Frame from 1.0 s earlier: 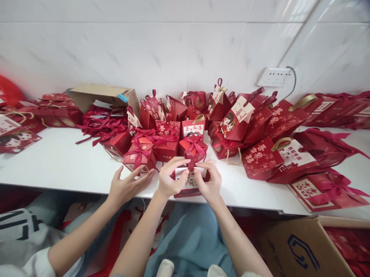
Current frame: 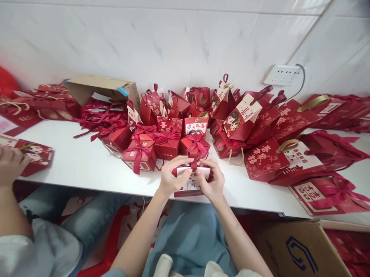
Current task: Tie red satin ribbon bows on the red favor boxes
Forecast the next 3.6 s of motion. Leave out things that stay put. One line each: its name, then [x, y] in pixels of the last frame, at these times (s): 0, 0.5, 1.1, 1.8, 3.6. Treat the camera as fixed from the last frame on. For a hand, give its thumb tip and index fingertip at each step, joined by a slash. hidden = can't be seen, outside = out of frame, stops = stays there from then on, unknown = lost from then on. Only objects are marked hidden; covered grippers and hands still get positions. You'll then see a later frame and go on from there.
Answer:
red window favor box with bride and groom print: [191, 181] [191, 181] [191, 181] [190, 180] [190, 172]
left hand: [190, 168]/[195, 161] [190, 167]/[194, 160] [189, 167]/[194, 160] [175, 187]/[170, 163] [160, 222]/[146, 178]

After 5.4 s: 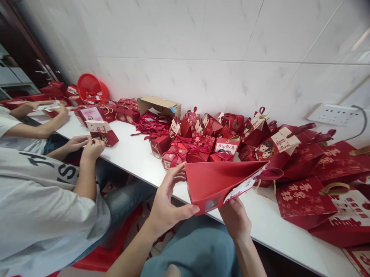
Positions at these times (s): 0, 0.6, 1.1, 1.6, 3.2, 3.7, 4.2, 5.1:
red window favor box with bride and groom print: [223, 185] [220, 187] [217, 185] [216, 176] [222, 183] [203, 174] [206, 160] [212, 142]
left hand: [199, 206]/[184, 163] [205, 213]/[188, 168] [190, 197]/[180, 164] [178, 173]/[189, 173] [201, 214]/[204, 188] [182, 198]/[205, 190] [188, 199]/[195, 173] [191, 188]/[186, 155]

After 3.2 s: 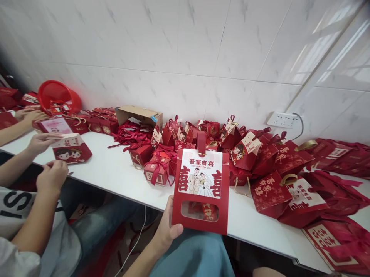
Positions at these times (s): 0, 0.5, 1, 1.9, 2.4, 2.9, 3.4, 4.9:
red window favor box with bride and groom print: [201, 189] [183, 183] [185, 168] [189, 151] [179, 156] [169, 156] [165, 155] [165, 156]
left hand: [181, 224]/[185, 196] [163, 211]/[187, 199] [168, 211]/[175, 182] [170, 199]/[165, 165] [166, 201]/[163, 169] [162, 203]/[160, 167] [158, 206]/[158, 169] [156, 206]/[161, 180]

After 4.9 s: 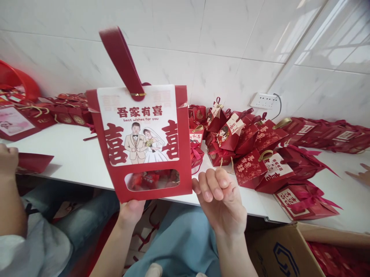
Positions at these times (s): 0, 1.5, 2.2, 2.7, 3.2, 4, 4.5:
red window favor box with bride and groom print: [143, 143] [144, 144] [149, 146] [153, 147] [152, 147] hidden hidden
left hand: [135, 197]/[141, 169] [134, 198]/[139, 167] [138, 196]/[138, 161] [137, 194]/[137, 160] [134, 195]/[136, 163] [134, 174]/[139, 187] [143, 180]/[153, 190]
right hand: [227, 189]/[224, 193] [223, 184]/[219, 193] [206, 179]/[202, 194] [202, 178]/[201, 190] [205, 181]/[202, 196] unknown

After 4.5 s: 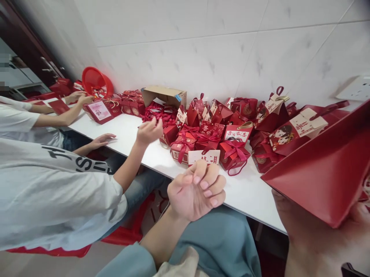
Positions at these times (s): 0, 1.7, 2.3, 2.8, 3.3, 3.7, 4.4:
red window favor box with bride and groom print: hidden [253, 174] [243, 183] [265, 201] [281, 227] [330, 246] [314, 276]
left hand: [199, 166]/[206, 179] [162, 115]/[157, 119] [163, 114]/[158, 120] [263, 168]/[277, 161] [279, 188]/[295, 172] outside/[264, 213] outside

